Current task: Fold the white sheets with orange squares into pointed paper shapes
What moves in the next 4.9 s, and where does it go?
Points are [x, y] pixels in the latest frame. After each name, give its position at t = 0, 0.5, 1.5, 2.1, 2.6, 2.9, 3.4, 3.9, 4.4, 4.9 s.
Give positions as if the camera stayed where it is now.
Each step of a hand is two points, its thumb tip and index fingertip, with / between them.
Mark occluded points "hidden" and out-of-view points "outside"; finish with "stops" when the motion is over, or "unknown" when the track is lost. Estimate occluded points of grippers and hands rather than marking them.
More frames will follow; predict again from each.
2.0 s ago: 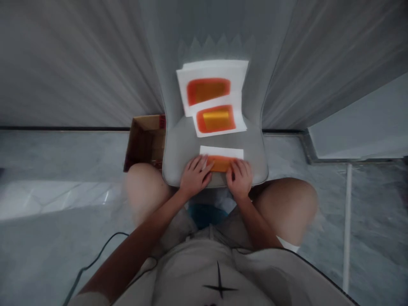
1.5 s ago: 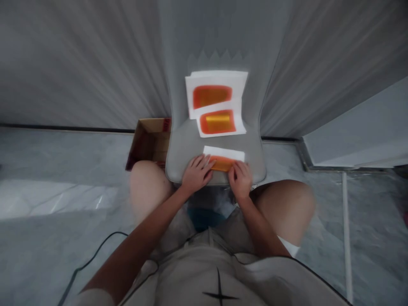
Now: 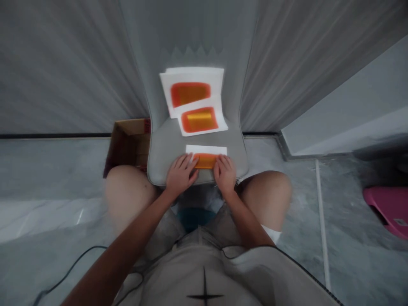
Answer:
right hand: [217, 163]/[214, 157] [216, 164]/[214, 157] [216, 164]/[214, 157] [216, 163]/[215, 157] [217, 163]/[216, 156] [217, 164]/[216, 157] [214, 168]/[219, 156] [201, 174]/[212, 156] [211, 177]/[220, 163] [213, 177]/[222, 163]

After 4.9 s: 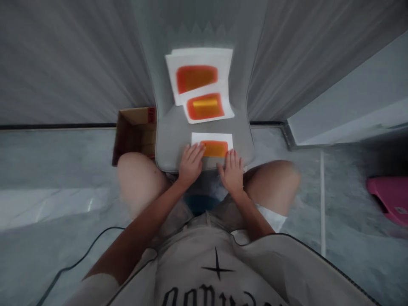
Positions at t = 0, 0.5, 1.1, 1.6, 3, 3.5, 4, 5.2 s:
folded white paper sheet with orange square: [212, 145] [214, 146] [212, 146] [212, 145] [201, 158] [203, 155] [207, 157] [207, 148]
left hand: [201, 160]/[208, 147] [210, 166]/[212, 153] [196, 167]/[195, 153] [196, 167]/[195, 153] [207, 171]/[211, 168] [199, 165]/[203, 157] [193, 162]/[196, 160] [208, 161]/[210, 149]
right hand: [219, 163]/[229, 150] [220, 164]/[228, 150] [204, 165]/[210, 150] [226, 166]/[233, 155] [221, 172]/[216, 161] [223, 169]/[217, 163] [225, 168]/[221, 165] [222, 155]/[223, 147]

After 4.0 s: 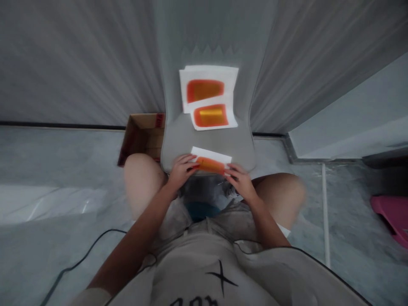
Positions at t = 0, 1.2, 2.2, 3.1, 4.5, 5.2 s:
folded white paper sheet with orange square: [210, 162] [211, 153] stops
left hand: [197, 166]/[199, 164] [211, 165]/[214, 154] [213, 158]/[209, 146] [213, 158]/[209, 145] [214, 158]/[207, 144] [217, 160]/[206, 144]
right hand: [227, 173]/[223, 170] [225, 160]/[226, 153] [219, 168]/[220, 157] stops

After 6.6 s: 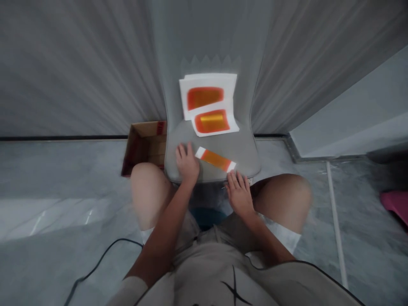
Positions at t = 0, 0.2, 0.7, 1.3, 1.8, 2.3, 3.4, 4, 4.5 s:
left hand: [191, 153]/[189, 143] [202, 163]/[204, 151] [220, 178]/[221, 165] [201, 164]/[197, 152] [228, 187]/[232, 174] [201, 165]/[199, 153] [203, 161]/[197, 151] [197, 163]/[198, 159] [200, 171]/[200, 162]
right hand: [227, 185]/[228, 172] [226, 184]/[228, 172] [228, 185]/[228, 173] [226, 185]/[228, 172] [229, 187]/[228, 172] [226, 185]/[228, 173] [230, 166]/[231, 165] [227, 171]/[224, 168] [226, 174]/[223, 165]

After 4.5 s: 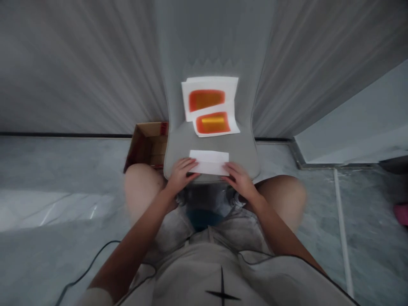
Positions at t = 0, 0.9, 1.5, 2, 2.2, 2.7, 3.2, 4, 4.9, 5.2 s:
left hand: [198, 172]/[198, 163] [200, 169]/[197, 158] [201, 173]/[198, 158] [197, 168]/[187, 150] [196, 172]/[200, 162] [199, 170]/[202, 159] [199, 167]/[203, 162] [202, 164]/[201, 165] [205, 177]/[213, 167] [205, 177]/[213, 167]
right hand: [224, 176]/[221, 166] [224, 171]/[224, 160] [226, 167]/[224, 157] [223, 158]/[227, 154] [224, 157]/[228, 152] [218, 169]/[218, 161] [220, 174]/[218, 161] [222, 165]/[223, 169] [216, 173]/[214, 164] [216, 177]/[214, 166]

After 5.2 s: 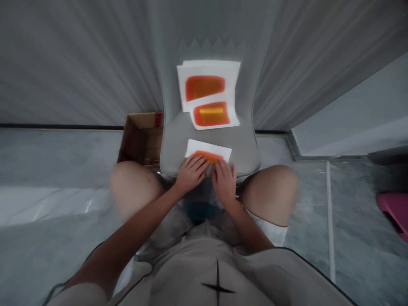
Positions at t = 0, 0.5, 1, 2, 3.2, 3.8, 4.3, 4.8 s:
left hand: [203, 171]/[212, 161] [204, 170]/[209, 160] [204, 169]/[208, 160] [203, 167]/[195, 151] [204, 163]/[190, 148] [213, 182]/[221, 170] [216, 178]/[217, 163] [194, 164]/[189, 151]
right hand: [215, 171]/[213, 160] [215, 172]/[214, 160] [214, 172]/[214, 161] [214, 173]/[215, 162] [215, 177]/[220, 164] stops

